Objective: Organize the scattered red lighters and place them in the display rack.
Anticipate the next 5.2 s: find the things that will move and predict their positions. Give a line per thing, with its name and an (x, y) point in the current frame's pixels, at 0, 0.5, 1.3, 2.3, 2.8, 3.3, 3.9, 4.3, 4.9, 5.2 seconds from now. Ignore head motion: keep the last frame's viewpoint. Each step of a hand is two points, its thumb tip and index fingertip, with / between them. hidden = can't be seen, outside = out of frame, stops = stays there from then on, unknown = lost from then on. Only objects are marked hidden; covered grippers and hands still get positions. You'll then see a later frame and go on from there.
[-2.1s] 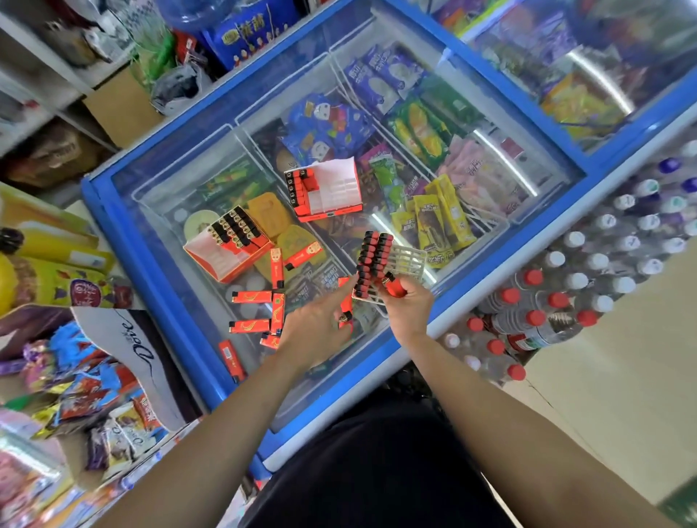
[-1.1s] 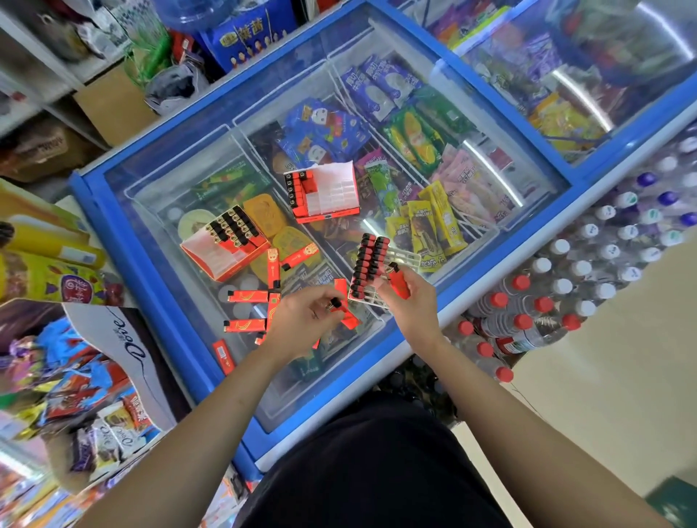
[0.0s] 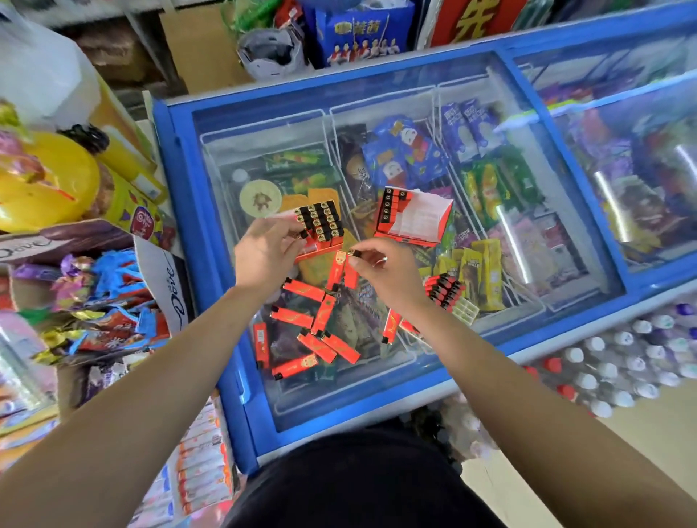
red lighter: (295, 367) (295, 367) (295, 367) (323, 363) (317, 368) (309, 364) (308, 360) (318, 353) (270, 244) (267, 219)
red lighter: (317, 347) (317, 347) (317, 347) (319, 346) (316, 354) (310, 354) (312, 351) (304, 338) (274, 231) (282, 220)
red lighter: (341, 347) (341, 347) (341, 347) (341, 347) (341, 347) (338, 344) (352, 350) (341, 337) (329, 256) (312, 248)
red lighter: (391, 326) (391, 326) (391, 326) (360, 334) (358, 331) (351, 340) (365, 350) (362, 335) (351, 251) (341, 232)
red lighter: (352, 270) (335, 245) hidden hidden hidden hidden hidden hidden hidden hidden
left hand: (299, 240)/(298, 228) (296, 240)/(301, 229) (269, 261)/(267, 216) (312, 367)/(310, 352) (315, 373)/(305, 344) (307, 374)/(291, 352) (312, 368)/(305, 352) (309, 345)/(310, 333) (272, 232)/(268, 218) (275, 217)/(273, 207)
right hand: (352, 260)/(351, 253) (335, 243)/(335, 233) (343, 247)/(332, 227) (366, 348)/(354, 323) (355, 343)/(357, 314) (338, 358)/(350, 333) (349, 363)/(353, 347) (335, 337)/(340, 328) (327, 259)/(328, 239) (321, 241)/(319, 226)

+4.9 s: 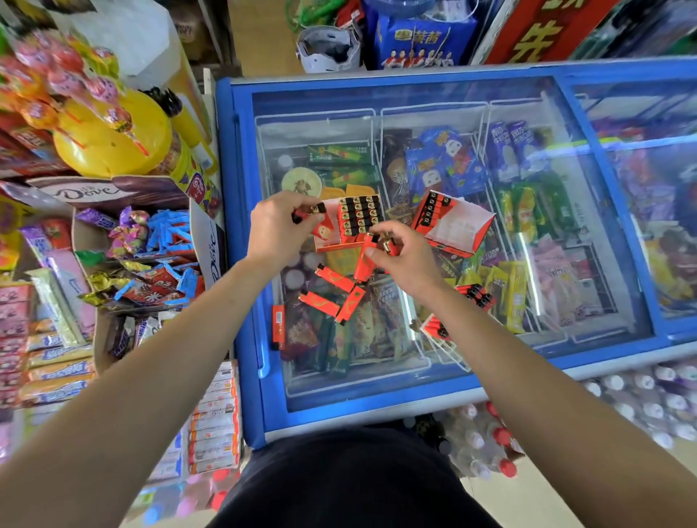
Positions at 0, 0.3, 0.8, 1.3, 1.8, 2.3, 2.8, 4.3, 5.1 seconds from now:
red lighter: (278, 326) (278, 326) (278, 326) (278, 326) (278, 326) (278, 326) (278, 326) (326, 342) (354, 353)
red lighter: (317, 226) (316, 203) (318, 214) (312, 219) (305, 224) (299, 229) (296, 239) hidden hidden
red lighter: (321, 216) (327, 206) (327, 208) (313, 212) (305, 221) hidden hidden hidden hidden
red lighter: (370, 248) (354, 238) (339, 224) (334, 215) (328, 215) hidden hidden hidden hidden
red lighter: (390, 247) (383, 226) (368, 214) (352, 211) (344, 210) (345, 226) (330, 218) (405, 364) (481, 345)
left hand: (320, 215)/(318, 202) (323, 203)/(322, 193) (322, 207)/(321, 199) (319, 207)/(320, 190) (312, 216)/(315, 206) (308, 232)/(309, 212) (309, 247)/(303, 234) (325, 360)/(322, 341) (336, 358)/(350, 344)
right hand: (367, 250)/(371, 232) (364, 232)/(364, 218) (351, 221)/(353, 209) (344, 219)/(343, 209) (335, 218)/(335, 209) (342, 220)/(338, 195) (338, 222)/(337, 215) (403, 357)/(407, 353) (467, 345)/(473, 337)

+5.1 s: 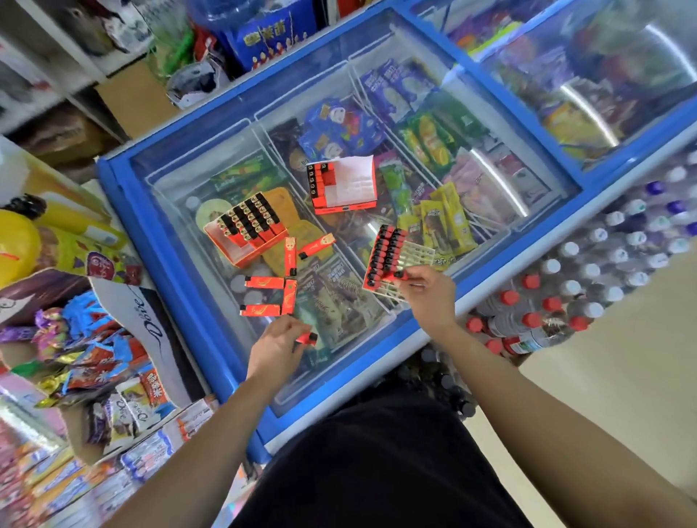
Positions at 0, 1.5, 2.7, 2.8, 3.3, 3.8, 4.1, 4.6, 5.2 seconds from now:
red lighter: (291, 257) (291, 257) (310, 270) (316, 280) (315, 303) (324, 309) (337, 313) (379, 295) hidden
red lighter: (317, 246) (317, 246) (333, 278) (338, 292) (331, 328) (352, 331) (377, 322) (410, 304) (420, 293)
red lighter: (289, 297) (289, 297) hidden hidden (297, 325) (295, 327) (293, 328) (290, 331) hidden
red lighter: (306, 339) (386, 286) hidden hidden hidden hidden hidden hidden hidden
left hand: (299, 350)/(306, 332) (385, 289)/(386, 283) (330, 307)/(334, 272) (327, 322)/(337, 292) (314, 327)/(299, 314) (317, 322)/(309, 319) (328, 319)/(327, 312) (378, 301)/(378, 286) (383, 293)/(385, 286)
right hand: (399, 282)/(403, 273) (405, 307)/(407, 281) (401, 310)/(406, 280) (396, 310)/(396, 293) (338, 335)/(331, 320) (355, 335)/(355, 325) (372, 327)/(374, 325) (411, 303)/(412, 291) (425, 285)/(428, 277)

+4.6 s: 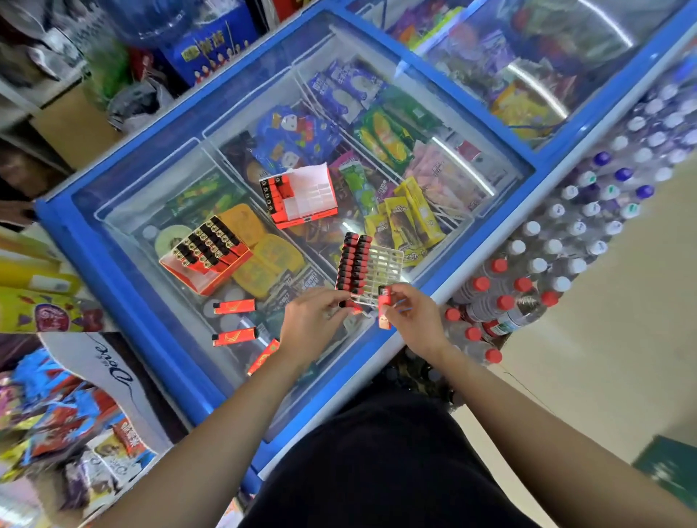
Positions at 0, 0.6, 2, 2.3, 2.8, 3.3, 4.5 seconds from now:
red lighter: (234, 307) (234, 307) (234, 307) (234, 307) (226, 308) (270, 319) (306, 321)
red lighter: (234, 336) (234, 336) (234, 336) (234, 336) (236, 335) (272, 326) (308, 325)
red lighter: (384, 307) (395, 294) hidden hidden hidden hidden hidden
red lighter: (264, 356) hidden (266, 354) (263, 358) (236, 378) (211, 379) (231, 350)
left hand: (350, 311)/(348, 296) (355, 301)/(356, 294) (279, 348)/(280, 340) (270, 375)/(257, 361) (251, 388)/(246, 375) (240, 375)/(230, 367) (255, 353)/(243, 345)
right hand: (384, 307)/(384, 295) (396, 287)/(398, 278) (352, 270)/(340, 261) (279, 312)/(271, 305) (227, 343)/(226, 302) (268, 335)/(267, 316) (291, 338)/(293, 319)

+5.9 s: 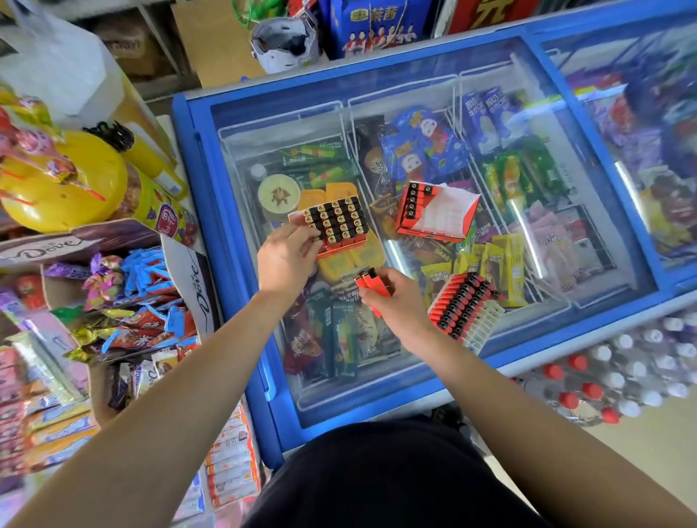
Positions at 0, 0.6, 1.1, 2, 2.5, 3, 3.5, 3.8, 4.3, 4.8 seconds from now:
red display box of gold-topped lighters: (329, 226) (329, 226) (329, 226) (329, 226) (329, 228) (329, 232) (326, 247) (323, 253) (331, 245) (335, 243)
red lighter: (378, 284) (366, 284) (375, 287) (376, 303) (371, 298) (344, 234) (306, 231) (306, 237) hidden hidden
red lighter: (368, 292) (351, 288) (306, 235) hidden hidden hidden hidden hidden hidden hidden
left hand: (318, 243)/(314, 235) (345, 284)/(343, 272) (309, 240)/(304, 225) (313, 251)/(310, 251) (302, 244)/(289, 217) (310, 258)/(299, 223) (313, 267)/(300, 233) (302, 249)/(297, 226) (304, 241)/(304, 225) (302, 243)/(305, 234)
right hand: (359, 289)/(364, 278) (352, 287)/(352, 279) (361, 286)/(361, 285) (368, 294)/(366, 287) (363, 292)/(369, 283) (350, 228)/(348, 207) (313, 232)/(304, 220) (316, 238)/(306, 228) (339, 254)/(332, 233) (348, 262)/(330, 233)

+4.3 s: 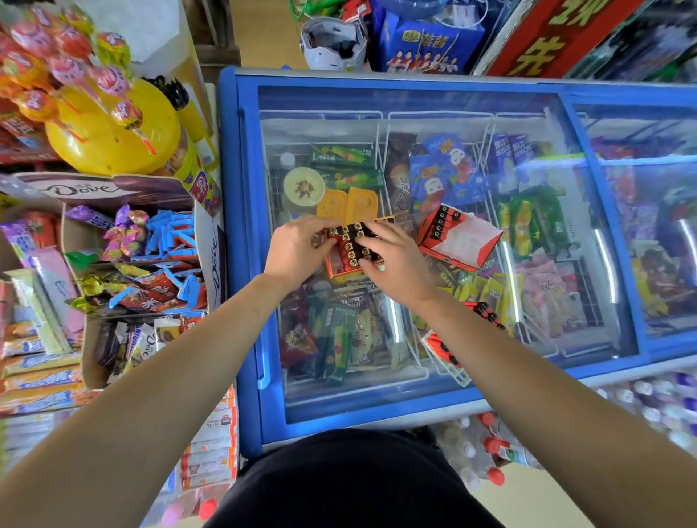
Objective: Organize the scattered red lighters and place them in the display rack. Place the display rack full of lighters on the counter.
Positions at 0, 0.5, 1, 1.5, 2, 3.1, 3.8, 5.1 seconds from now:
red display box of gold-topped lighters: (354, 248) (359, 247) (365, 245) (371, 250) (369, 337) (382, 397) outside outside
left hand: (332, 238)/(335, 223) (329, 240)/(333, 232) (341, 254)/(334, 224) (366, 273)/(357, 229) (361, 361)/(360, 317) (373, 424)/(341, 363) outside outside
right hand: (363, 258)/(360, 236) (369, 268)/(358, 236) (395, 284)/(391, 259) (397, 307)/(400, 293) (394, 322)/(386, 310) (401, 397)/(391, 369) outside outside

